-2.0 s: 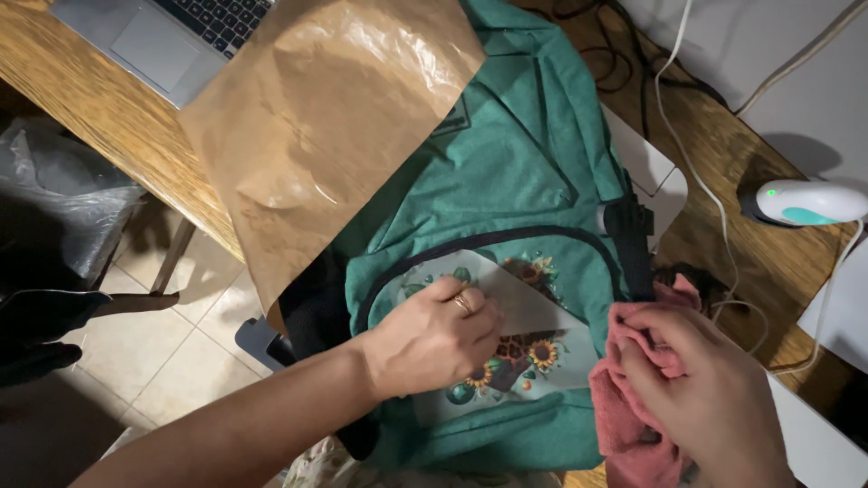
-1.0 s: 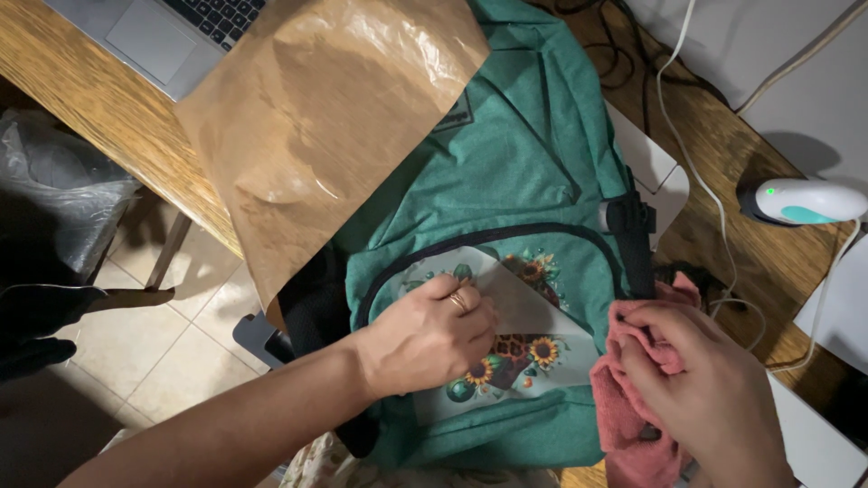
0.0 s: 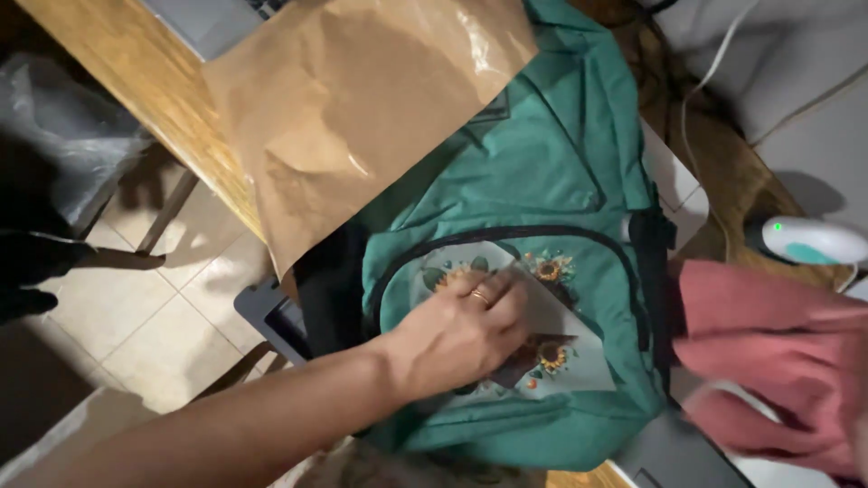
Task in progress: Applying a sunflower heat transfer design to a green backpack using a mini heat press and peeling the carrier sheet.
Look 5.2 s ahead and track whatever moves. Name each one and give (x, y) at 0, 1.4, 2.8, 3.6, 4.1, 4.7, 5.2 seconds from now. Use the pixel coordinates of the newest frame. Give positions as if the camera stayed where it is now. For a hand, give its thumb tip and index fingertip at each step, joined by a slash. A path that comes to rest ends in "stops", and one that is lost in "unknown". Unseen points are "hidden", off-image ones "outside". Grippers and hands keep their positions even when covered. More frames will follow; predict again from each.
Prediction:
pink cloth: hidden (629, 305) (624, 326) (617, 357) (613, 353) (607, 345) (608, 341)
left hand: (522, 327)/(522, 321) (508, 330)/(516, 301) (569, 268)/(575, 268) (573, 257)/(578, 258) (560, 243)/(569, 260) (572, 247)/(568, 254) (559, 245)/(579, 252)

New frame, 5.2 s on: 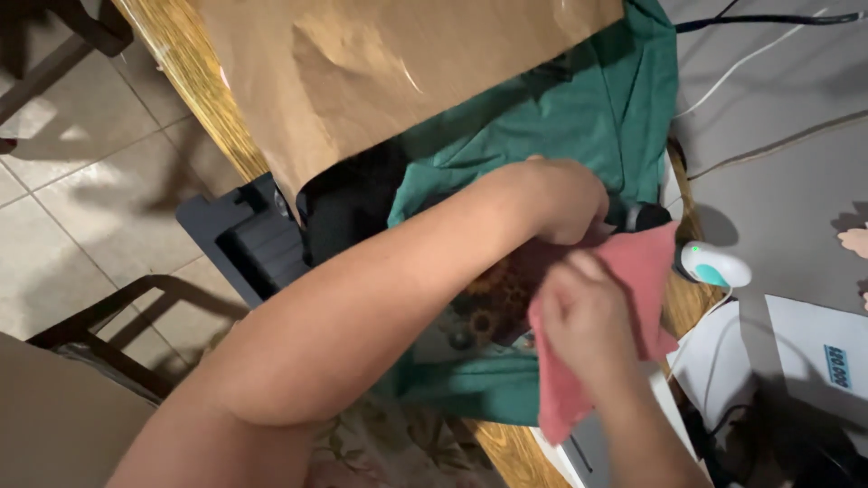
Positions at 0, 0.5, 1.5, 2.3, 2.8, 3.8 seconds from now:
pink cloth: (604, 319) (603, 313) (602, 310) (603, 343) (615, 363) (616, 352)
translucent sunflower transfer sheet: (505, 287) (503, 292) (505, 287) (510, 289) (508, 285) (542, 273)
left hand: (582, 223)/(591, 234) (577, 227)/(590, 240) (586, 229)/(595, 237) (558, 216)/(585, 238) (581, 243)/(592, 244) (546, 284)/(527, 283)
right hand: (548, 285)/(551, 293) (549, 279)/(555, 291) (554, 286)/(545, 282) (577, 337)/(559, 303) (620, 298)/(620, 286) (610, 286)/(614, 257)

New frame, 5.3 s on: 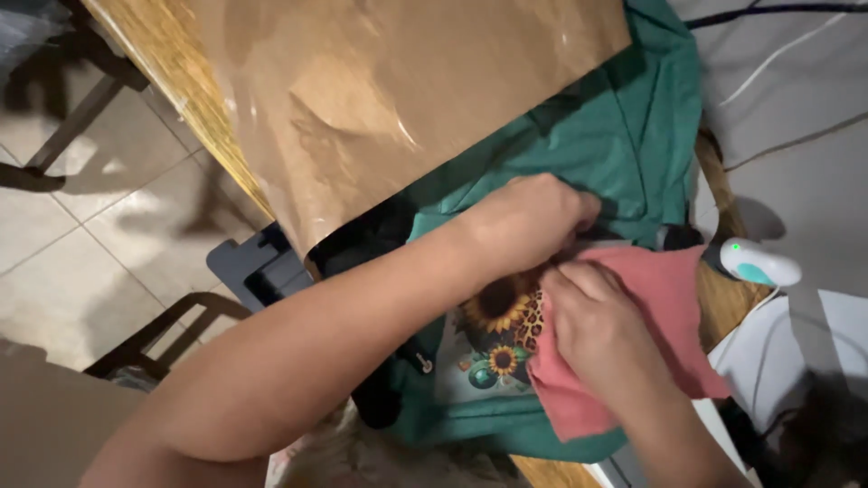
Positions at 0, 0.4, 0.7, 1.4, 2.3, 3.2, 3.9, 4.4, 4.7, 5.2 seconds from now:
pink cloth: (631, 325) (624, 325) (596, 369) (604, 361) (627, 342) (628, 342) (622, 380) (635, 370) (636, 367) (639, 389)
translucent sunflower transfer sheet: (522, 319) (518, 319) (525, 315) (524, 320) (528, 322) (526, 324) (528, 328) (544, 328) (539, 314) (535, 313)
left hand: (562, 238)/(568, 234) (562, 241)/(572, 232) (560, 244)/(581, 233) (528, 254)/(529, 253) (524, 275)/(524, 273) (521, 277)/(526, 280) (520, 284)/(540, 281) (492, 265)/(525, 249) (548, 348)/(576, 320) (555, 361)/(565, 338)
right hand: (557, 300)/(543, 278) (561, 301)/(542, 278) (581, 288)/(601, 288) (593, 285)/(575, 273) (581, 296)/(568, 291) (575, 310)/(564, 295) (623, 318)/(613, 296) (616, 335)/(595, 322) (604, 355)/(589, 339) (629, 346)/(620, 314)

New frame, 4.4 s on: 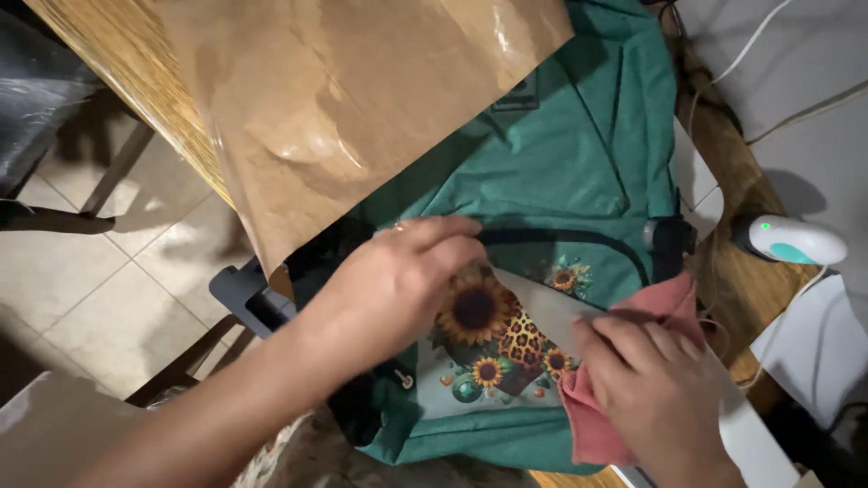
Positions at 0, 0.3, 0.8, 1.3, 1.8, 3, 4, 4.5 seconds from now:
pink cloth: (617, 377) (623, 373) (622, 397) (628, 395) (632, 399) (631, 400) (701, 408) (585, 331)
translucent sunflower transfer sheet: (505, 339) (503, 324) (506, 322) (511, 326) (511, 328) (510, 329) (505, 343) (486, 325)
left hand: (448, 277)/(480, 258) (513, 360)/(542, 328) (528, 372)/(540, 346) (521, 376)/(528, 343) (512, 377)/(521, 345) (501, 377)/(505, 355) (499, 261)/(486, 270) (499, 248)/(500, 253)
right hand: (596, 339)/(574, 327) (587, 361)/(572, 344) (611, 350)/(599, 317) (634, 329)/(615, 295) (636, 328)/(618, 301) (636, 331)/(616, 303) (737, 386)/(737, 366) (533, 312)/(508, 279)

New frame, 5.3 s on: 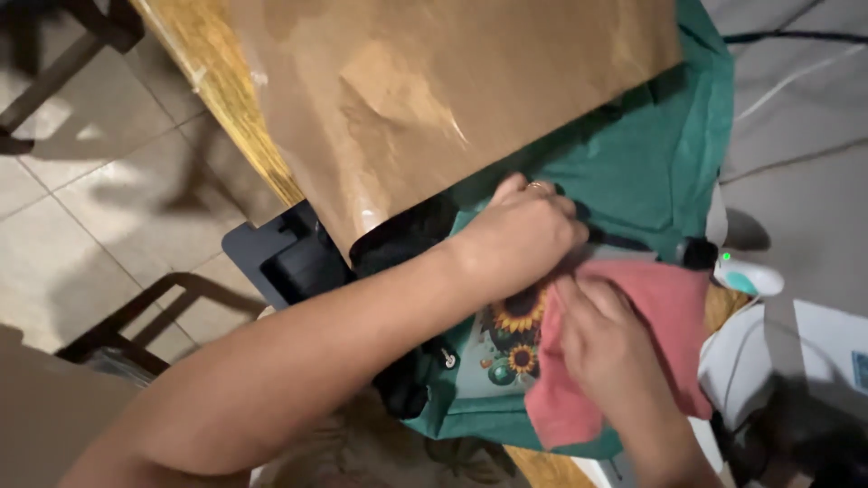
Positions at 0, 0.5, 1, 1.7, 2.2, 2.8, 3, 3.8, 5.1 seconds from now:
pink cloth: (631, 339) (633, 337) (635, 337) (627, 344) (625, 344) (625, 339) (626, 339) (625, 338) (601, 333)
translucent sunflower transfer sheet: (532, 323) (534, 325) (532, 322) (529, 323) (525, 320) (521, 317) (522, 316) (522, 314) (477, 332)
left hand: (561, 248)/(558, 254) (563, 249)/(556, 256) (567, 234)/(564, 252) (567, 227)/(587, 196) (475, 278)/(510, 242) (488, 287)/(501, 262) (489, 287)/(495, 265) (486, 278)/(507, 251) (477, 270)/(502, 229)
right hand: (578, 314)/(557, 282) (581, 314)/(562, 280) (573, 309)/(562, 276) (570, 274)/(582, 267) (552, 261)/(545, 257) (534, 264)/(530, 266) (531, 265)/(531, 269) (538, 275)/(561, 249) (525, 299)/(528, 263)

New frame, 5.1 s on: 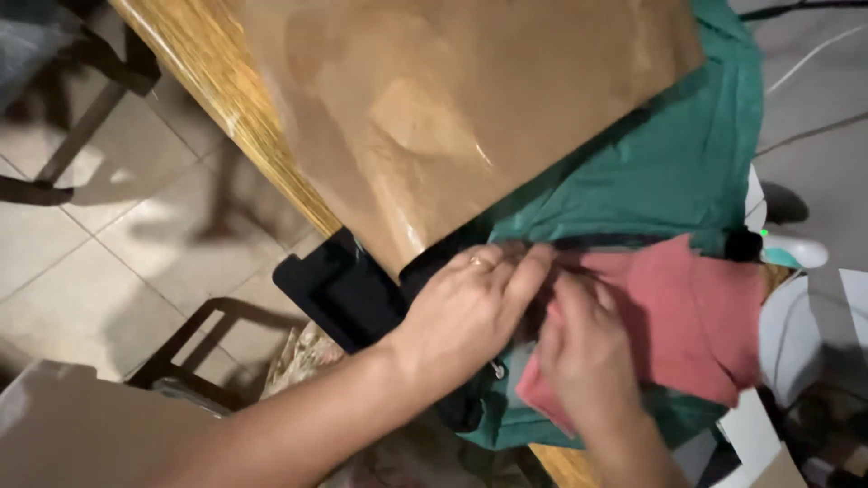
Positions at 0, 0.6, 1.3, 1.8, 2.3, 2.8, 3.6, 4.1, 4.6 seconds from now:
pink cloth: (651, 325) (654, 317) (674, 315) (661, 312) (662, 310) (664, 307) (648, 300) (648, 301) (659, 302)
translucent sunflower transfer sheet: (532, 339) (527, 345) (534, 334) (530, 329) (531, 329) (531, 330) (516, 335) (513, 337) (527, 331)
left hand: (525, 278)/(546, 237) (522, 279)/(545, 234) (530, 287)/(546, 243) (524, 277)/(540, 242) (522, 276)/(536, 248) (528, 285)/(541, 254) (522, 277)/(529, 256) (523, 281)/(531, 265) (523, 287)/(524, 275)
right hand: (570, 298)/(569, 262) (573, 292)/(572, 262) (564, 274)/(550, 265) (559, 270)/(553, 282) (560, 271)/(550, 279) (559, 294)/(561, 274) (560, 274)/(547, 262) (558, 281)/(549, 275) (564, 292)/(553, 264)

